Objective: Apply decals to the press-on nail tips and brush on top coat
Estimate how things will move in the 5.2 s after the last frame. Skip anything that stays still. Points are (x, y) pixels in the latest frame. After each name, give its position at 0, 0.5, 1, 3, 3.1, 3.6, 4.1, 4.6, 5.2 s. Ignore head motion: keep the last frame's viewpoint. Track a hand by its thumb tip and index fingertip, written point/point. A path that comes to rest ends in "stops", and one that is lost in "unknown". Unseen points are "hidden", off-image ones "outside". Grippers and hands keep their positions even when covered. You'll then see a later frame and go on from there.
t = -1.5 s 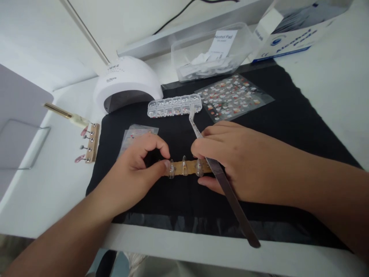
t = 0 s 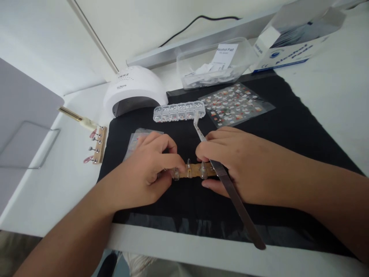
metal curved tweezers: (227, 183) (227, 182) (228, 183) hidden hidden hidden (336, 86) (288, 98) (289, 102)
left hand: (164, 168)/(183, 177) (167, 166)/(175, 177) (167, 163)/(172, 173) (168, 159)/(167, 160) (168, 159)/(167, 160) (163, 157)/(163, 159) (166, 158)/(167, 158) (167, 164)/(172, 163) (168, 164)/(175, 169)

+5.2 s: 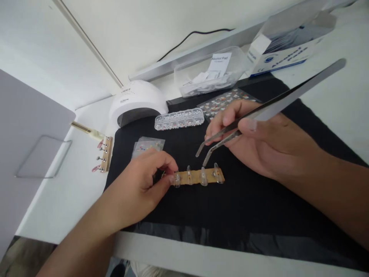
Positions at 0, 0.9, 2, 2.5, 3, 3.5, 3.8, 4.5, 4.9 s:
metal curved tweezers: (265, 112) (239, 124) (234, 133) (237, 135) stops
right hand: (236, 119)/(232, 126) (205, 132)/(214, 136) (206, 136)/(213, 140) (209, 138)/(215, 143) (210, 139)/(215, 141) (213, 138)/(216, 145) stops

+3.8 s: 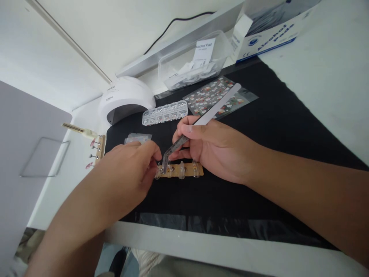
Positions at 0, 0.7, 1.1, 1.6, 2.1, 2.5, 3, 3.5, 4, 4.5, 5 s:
metal curved tweezers: (200, 122) (200, 123) (199, 123) (197, 122) (193, 122) (193, 122) (198, 116) (199, 109) (194, 113) (188, 124) (188, 132)
left hand: (148, 162)/(151, 170) (147, 163)/(150, 171) (148, 165)/(150, 170) (146, 162)/(148, 171) (153, 166)/(154, 177) (154, 164)/(153, 178) (139, 155)/(137, 173) (156, 163)/(154, 177) (143, 156)/(142, 172) stops
right hand: (171, 129)/(185, 135) (173, 129)/(184, 134) (172, 128)/(185, 133) (173, 124)/(184, 130) (173, 126)/(182, 130) (174, 127)/(185, 129) (186, 111)/(191, 118) (187, 108)/(191, 114) (184, 113)/(191, 117) (188, 115)/(188, 122) (193, 124)/(188, 129)

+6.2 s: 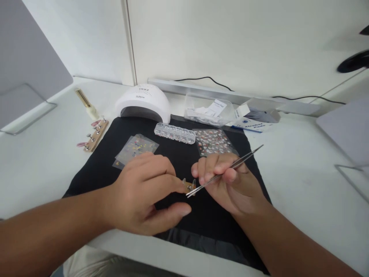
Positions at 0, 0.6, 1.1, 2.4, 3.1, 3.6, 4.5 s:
metal curved tweezers: (226, 169) (227, 165) (229, 162) (242, 179) (241, 179) (241, 179) (253, 172)
left hand: (188, 200)/(185, 192) (187, 190)/(184, 189) (186, 182)/(178, 183) (172, 189)/(175, 207) (175, 189)/(168, 204) (167, 186)/(167, 189) (154, 152)/(151, 167)
right hand: (230, 170)/(224, 171) (219, 168)/(214, 166) (222, 168)/(210, 161) (233, 181)/(207, 182) (223, 182)/(206, 180) (232, 189)/(204, 174) (226, 172)/(208, 173)

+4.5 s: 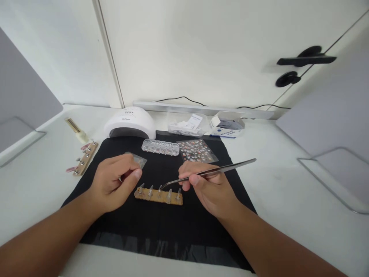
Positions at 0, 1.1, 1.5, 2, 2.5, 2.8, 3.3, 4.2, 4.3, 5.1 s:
metal curved tweezers: (209, 172) (207, 175) (204, 175) (207, 174) (211, 179) (210, 179) (210, 171) (225, 137) (227, 137) (189, 169)
left hand: (137, 166)/(135, 180) (140, 166)/(136, 180) (139, 166)/(136, 179) (138, 168)/(135, 181) (138, 169)/(134, 183) (137, 168)/(132, 182) (137, 168)/(133, 182) (116, 137)/(115, 144) (120, 139)/(118, 146) (125, 147)/(122, 152)
right hand: (190, 175)/(180, 178) (191, 182)/(179, 181) (195, 181)/(181, 180) (208, 176)/(190, 181) (213, 181)/(193, 188) (213, 177)/(194, 185) (216, 161)/(209, 184) (199, 145)/(205, 153) (200, 146)/(206, 154) (192, 173)/(193, 174)

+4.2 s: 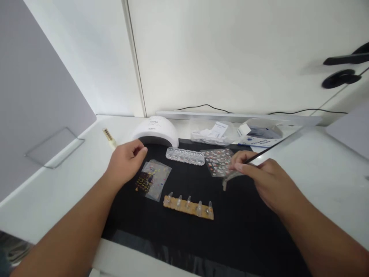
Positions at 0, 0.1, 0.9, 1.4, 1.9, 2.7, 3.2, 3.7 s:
metal curved tweezers: (262, 153) (265, 153) (217, 184) (212, 176) stops
left hand: (144, 148)/(143, 155) (147, 151)/(145, 157) (151, 159)/(148, 162) (156, 163)/(154, 167) (159, 162)/(156, 161) (150, 170)/(157, 167) (156, 203)/(173, 187) (166, 206)/(169, 188)
right hand: (231, 160)/(237, 169) (231, 161)/(238, 170) (220, 189)/(221, 190) (216, 176)/(215, 172) unknown

